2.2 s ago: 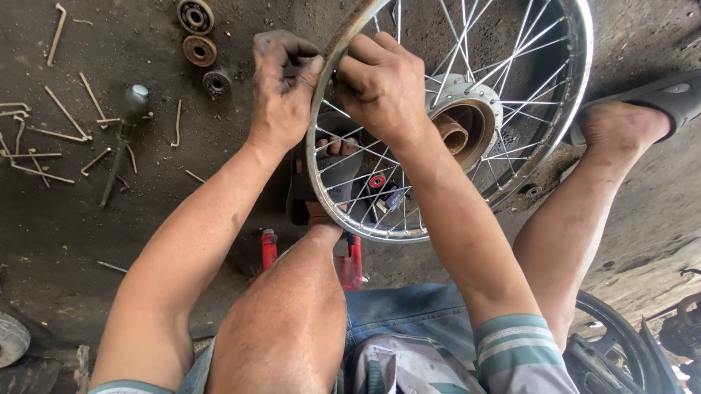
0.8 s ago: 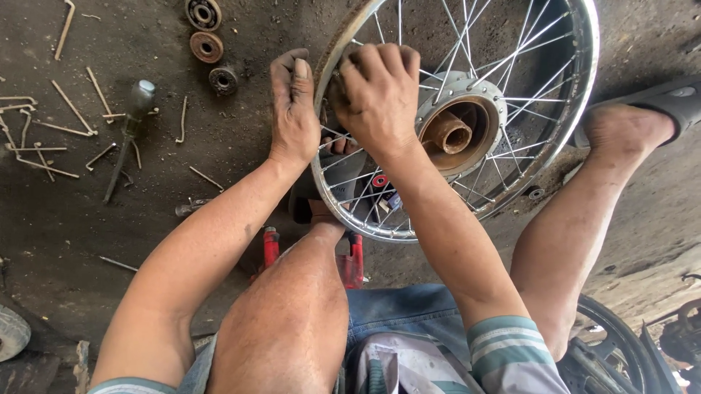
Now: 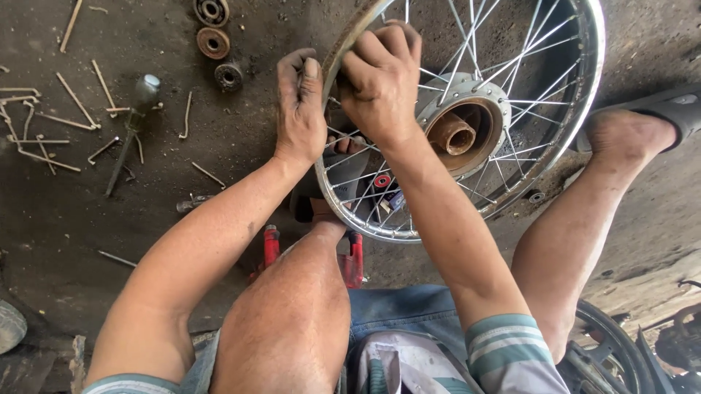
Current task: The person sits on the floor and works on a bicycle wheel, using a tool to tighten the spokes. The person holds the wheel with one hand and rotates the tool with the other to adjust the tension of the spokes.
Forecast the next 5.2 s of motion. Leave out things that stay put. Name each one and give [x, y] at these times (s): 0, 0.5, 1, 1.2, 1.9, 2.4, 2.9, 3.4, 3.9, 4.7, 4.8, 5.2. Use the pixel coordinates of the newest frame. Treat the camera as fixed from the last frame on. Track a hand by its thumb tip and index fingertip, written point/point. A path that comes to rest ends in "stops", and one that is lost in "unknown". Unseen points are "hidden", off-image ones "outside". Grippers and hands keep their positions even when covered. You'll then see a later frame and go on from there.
spoked metal wheel: [461, 109] [462, 111] [468, 122] [475, 127] [473, 134] [475, 136] [472, 131] [471, 125] [469, 128] [466, 123] stops
small metal spoke wrench: [341, 81] [344, 78] [366, 106] [364, 97] [362, 102] [366, 99] [360, 99] [358, 97] [359, 99] [357, 96] [358, 96] [364, 94]
left hand: [312, 73]/[315, 57] [310, 72]/[316, 59] [327, 132]/[323, 120] [336, 102]/[335, 95] [343, 101]/[347, 91] [334, 105]/[348, 93] [322, 89]/[327, 76] [315, 94]/[342, 115] [318, 95]/[343, 112] [316, 94]/[339, 111] [317, 95]/[342, 113] [322, 97]/[346, 111]
right hand: [342, 63]/[340, 60] [346, 73]/[348, 64] [367, 109]/[362, 90] [368, 104]/[364, 84] [363, 101]/[363, 91] [359, 109]/[373, 92] [358, 106]/[366, 86] [353, 104]/[359, 87] [357, 104]/[363, 82] [354, 97]/[366, 77] [355, 99]/[362, 76] [367, 93]/[372, 77]

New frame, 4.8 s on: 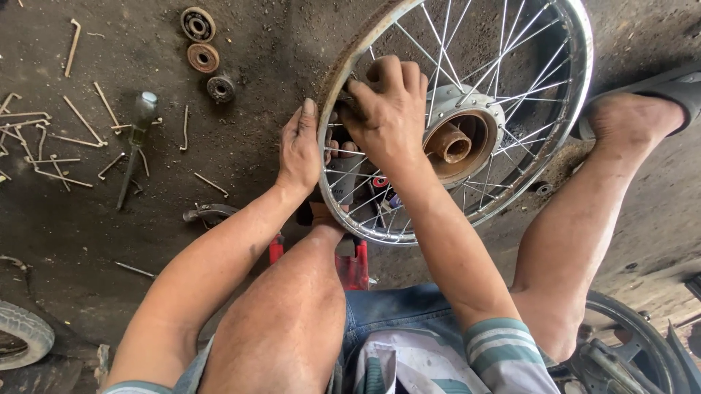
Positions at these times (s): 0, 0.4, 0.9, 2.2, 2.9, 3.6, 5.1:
spoked metal wheel: [456, 120] [456, 120] [455, 118] [439, 85] [438, 83] [435, 75] [434, 84]
small metal spoke wrench: [345, 102] [350, 100] [347, 100] [304, 137] [305, 134] [308, 129] [305, 110]
left hand: [305, 104]/[333, 119] [309, 106]/[336, 117] [309, 105]/[333, 117] [284, 126]/[278, 126] [277, 124]/[289, 118] [268, 105]/[289, 112] [268, 104]/[270, 87]
right hand: [344, 105]/[347, 82] [354, 98]/[356, 83] [344, 104]/[350, 84] [307, 135]/[312, 135] [303, 136]/[312, 134] [307, 141]/[310, 119] [301, 113]/[308, 106]

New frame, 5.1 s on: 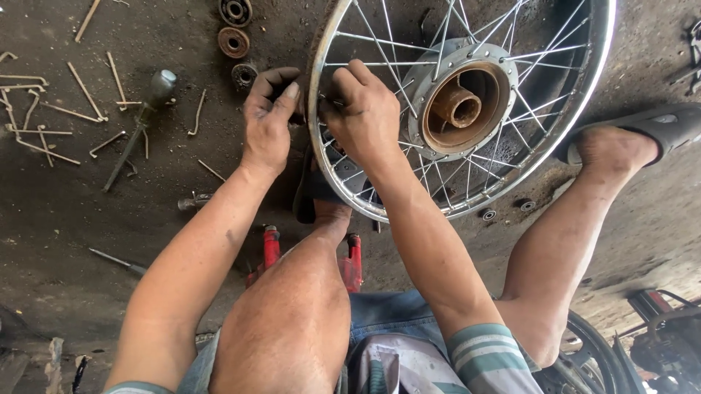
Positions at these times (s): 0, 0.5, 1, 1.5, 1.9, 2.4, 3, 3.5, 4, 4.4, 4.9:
spoked metal wheel: [461, 92] [462, 92] [461, 93] [459, 93] [461, 91] [464, 92] [469, 101] stops
small metal spoke wrench: [332, 102] [335, 103] [330, 104] [327, 100] [325, 98] [329, 99] [342, 129] [348, 109] [342, 102] [341, 108] [337, 109]
left hand: [294, 91]/[297, 75] [293, 93]/[305, 92] [291, 96]/[301, 96] [286, 83]/[296, 80] [282, 82]/[295, 82] [287, 85]/[294, 86] [324, 94]/[317, 96] [322, 104]/[321, 97] [321, 115]/[313, 92] [321, 111]/[318, 103] [317, 116]/[316, 94]
right hand: [327, 105]/[338, 97] [332, 109]/[333, 70] [327, 104]/[322, 87] [325, 105]/[330, 103] [326, 104]/[329, 99] [330, 103]/[335, 98] [341, 136]/[341, 127] [342, 104]/[342, 96] [345, 114]/[354, 111] [347, 112]/[350, 95] [342, 111]/[345, 104]

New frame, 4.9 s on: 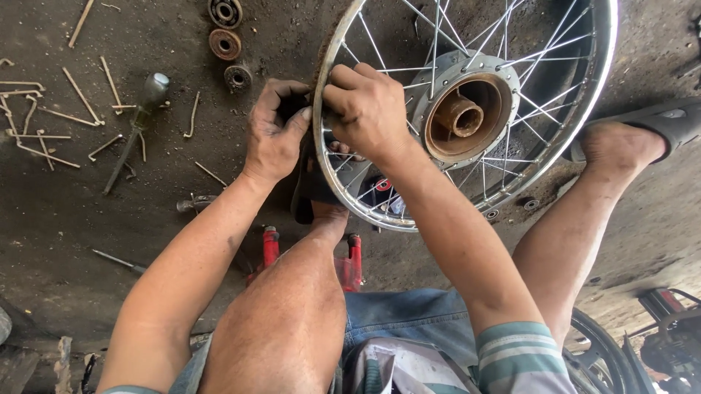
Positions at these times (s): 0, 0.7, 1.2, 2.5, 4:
small metal spoke wrench: [330, 107] [333, 105] [332, 106] [375, 100] [341, 68]
left hand: [309, 115]/[307, 92] [301, 106]/[298, 90] [289, 102]/[289, 93] [306, 83]/[305, 78] [304, 105]/[311, 86]
right hand: [335, 109]/[337, 102] [341, 113]/[338, 88] [334, 115]/[334, 95] [361, 112]/[365, 91] [331, 85]/[335, 74]

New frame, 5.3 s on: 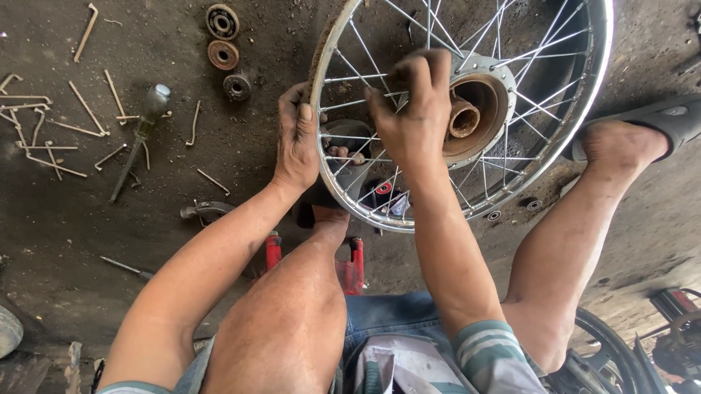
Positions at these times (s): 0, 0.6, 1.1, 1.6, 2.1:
spoked metal wheel: [461, 101] [463, 100] [462, 96] [456, 88] [459, 86]
small metal spoke wrench: [396, 83] [344, 82] [345, 77] [324, 130] [328, 131]
left hand: [307, 111]/[312, 87] [307, 109]/[313, 89] [315, 83]/[328, 94] [275, 110]/[294, 114] [272, 107]/[288, 124]
right hand: [371, 89]/[395, 73] [337, 84]/[347, 62] [334, 87]/[336, 61] [319, 129]/[332, 130] [326, 135]/[337, 135]

